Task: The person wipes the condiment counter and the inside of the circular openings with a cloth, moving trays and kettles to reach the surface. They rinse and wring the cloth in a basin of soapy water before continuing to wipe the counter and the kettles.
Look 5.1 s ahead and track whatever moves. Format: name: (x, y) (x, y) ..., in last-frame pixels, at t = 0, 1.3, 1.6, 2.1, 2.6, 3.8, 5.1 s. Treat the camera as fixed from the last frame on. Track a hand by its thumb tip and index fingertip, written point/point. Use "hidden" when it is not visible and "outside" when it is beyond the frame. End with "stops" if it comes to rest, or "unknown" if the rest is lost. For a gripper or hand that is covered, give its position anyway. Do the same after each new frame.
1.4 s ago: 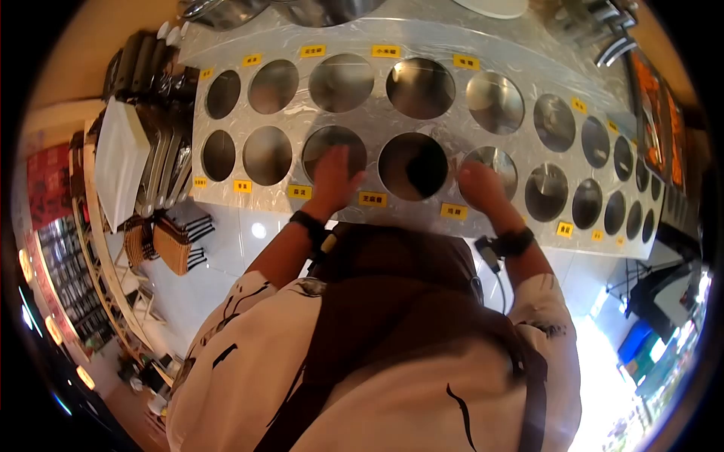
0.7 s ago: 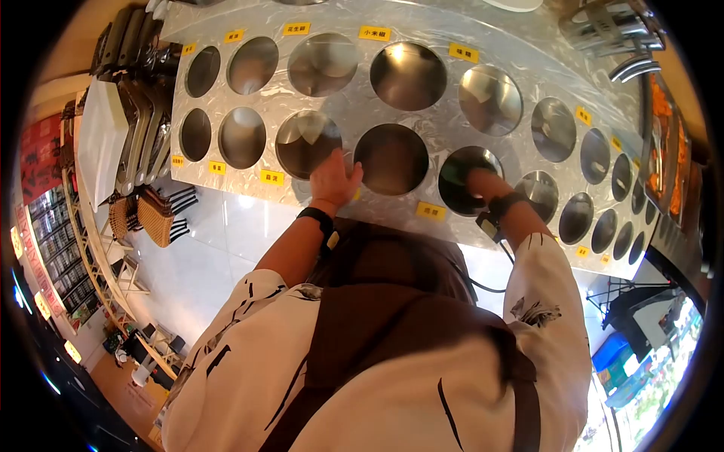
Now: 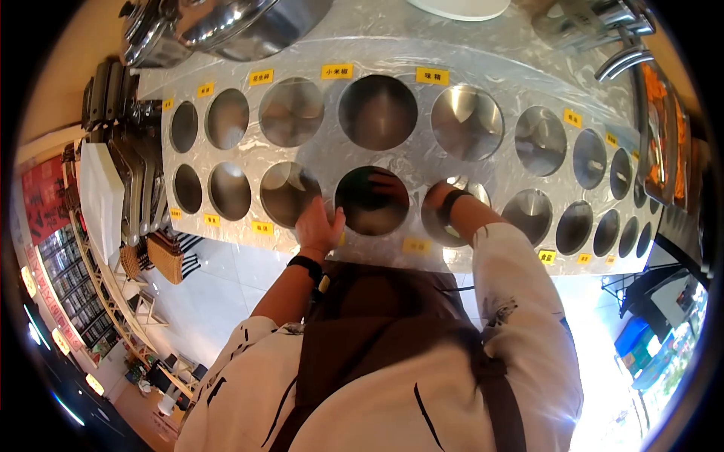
green cloth: (362, 184) (464, 119) (448, 184) (456, 195) (464, 206) (459, 152) (523, 131)
left hand: (340, 206)/(325, 203) (342, 207)/(325, 205) (345, 209)/(327, 203) (343, 209)/(325, 205) (346, 212)/(326, 198) (420, 235)/(403, 213) (420, 237)/(405, 216)
right hand: (427, 204)/(422, 196) (429, 166)/(432, 150) (423, 205)/(424, 199) (454, 221)/(456, 214) (490, 210)/(481, 208) (485, 196)/(475, 183) (498, 185)/(498, 170)

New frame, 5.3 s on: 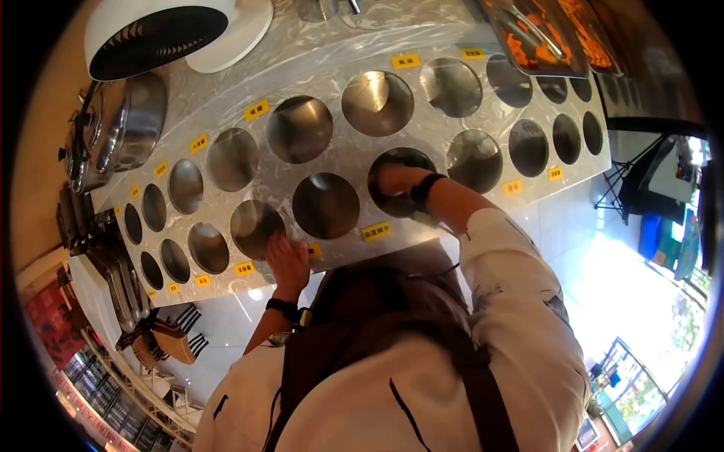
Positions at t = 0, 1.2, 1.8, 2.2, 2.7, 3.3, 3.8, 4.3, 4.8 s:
green cloth: (390, 162) (456, 176) (424, 170) (434, 97) (377, 103) (447, 80) (502, 91) (502, 91) (511, 131)
left hand: (304, 241)/(282, 230) (379, 219)/(352, 204) unknown
right hand: (383, 185)/(379, 182) (461, 175)/(458, 176) (451, 165)/(447, 164) (454, 139)/(447, 135) (431, 163)/(423, 161) (443, 129)/(437, 126) (439, 165)/(438, 161) (501, 143)/(498, 141) (516, 160)/(512, 161)

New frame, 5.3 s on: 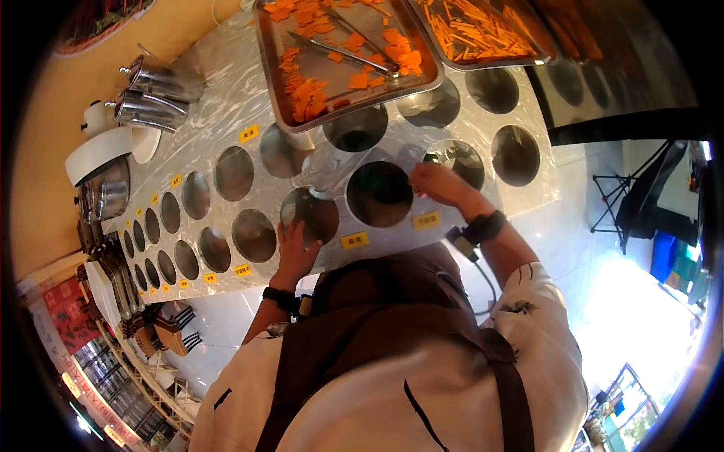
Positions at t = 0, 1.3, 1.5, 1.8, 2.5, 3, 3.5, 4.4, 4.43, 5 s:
green cloth: (391, 183) (379, 177) (377, 176) (386, 163) (408, 132) (424, 109) (434, 106) hidden hidden hidden
right hand: (415, 179)/(411, 185) (436, 181)/(431, 176) (429, 179)/(423, 175) (375, 189)/(361, 185) (399, 103)/(400, 84) (426, 135)/(426, 128) (487, 149)/(491, 154) (453, 121)/(448, 112) (454, 119)/(449, 110) (475, 118)/(476, 114)

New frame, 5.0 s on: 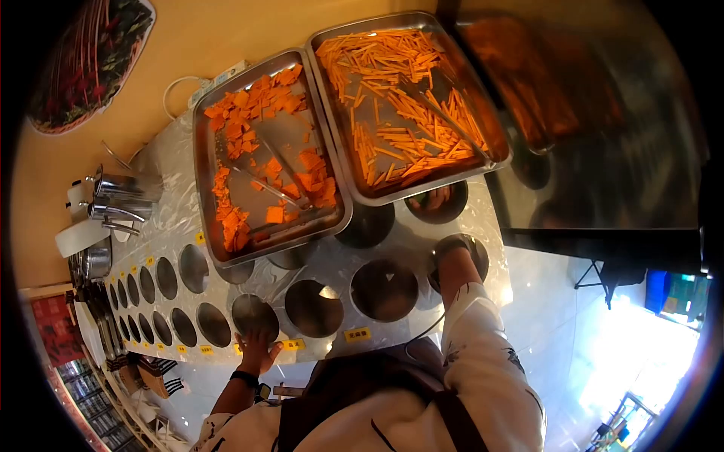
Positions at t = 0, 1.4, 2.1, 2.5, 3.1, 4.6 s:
green cloth: hidden hidden hidden (362, 293) (365, 286) (444, 297)
right hand: (421, 221)/(425, 213) (460, 260)/(445, 237) (436, 275)/(435, 266) (391, 286)/(374, 293) (405, 303)/(380, 307) (449, 275)/(454, 274)

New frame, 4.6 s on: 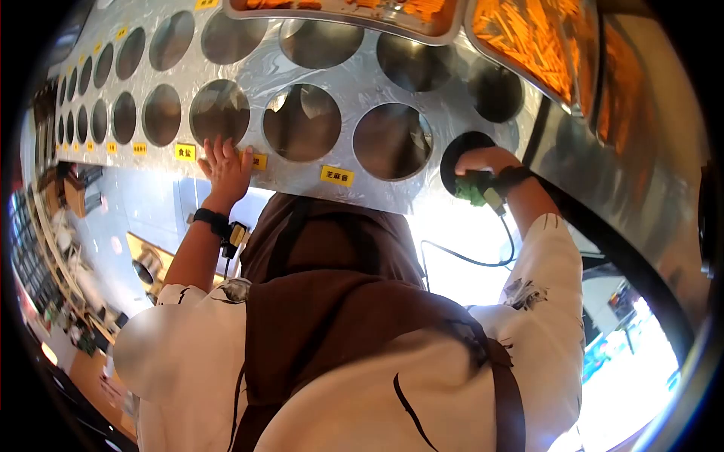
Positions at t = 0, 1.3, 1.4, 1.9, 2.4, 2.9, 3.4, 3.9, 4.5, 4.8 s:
green cloth: (473, 186) (415, 332) (401, 327) (397, 365) (304, 380) (168, 340) (101, 283) (61, 253) hidden hidden
left hand: (249, 148)/(228, 136) (371, 250)/(378, 223) (385, 271)/(394, 247) (421, 314)/(426, 301) (360, 442)/(348, 437) (149, 440)/(142, 436) (86, 404)/(84, 404) (55, 359)/(54, 359) unknown
right hand: (462, 170)/(464, 172) (423, 341)/(425, 338) (414, 339)/(414, 335) (401, 372)/(398, 364) (300, 385)/(300, 377) (154, 339)/(159, 334) (88, 275)/(92, 272) (50, 243)/(54, 243) unknown

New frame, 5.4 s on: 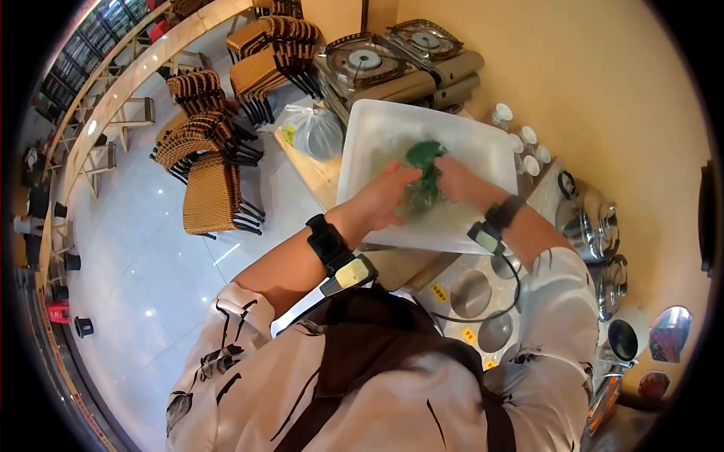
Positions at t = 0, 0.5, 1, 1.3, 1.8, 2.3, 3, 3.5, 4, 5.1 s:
green cloth: (423, 172) (429, 160) (438, 165) (434, 159) (421, 194) (435, 186) (426, 179) (427, 147) (432, 163) (415, 165)
left hand: (418, 167)/(407, 163) (421, 123)/(436, 131) (441, 128)/(428, 134) (412, 172)/(397, 137) (392, 206)/(399, 196) (400, 154)/(398, 150) (413, 148)/(430, 170) (412, 119)/(420, 129) (430, 127)/(425, 138) (391, 201)/(405, 187)
right hand: (438, 180)/(432, 171) (426, 138)/(438, 138) (440, 137)/(444, 146) (463, 161)/(470, 144) (452, 208)/(439, 200) (458, 165)/(455, 152) (441, 162)/(428, 155) (429, 142)/(440, 130) (442, 138)/(429, 151) (446, 204)/(432, 191)

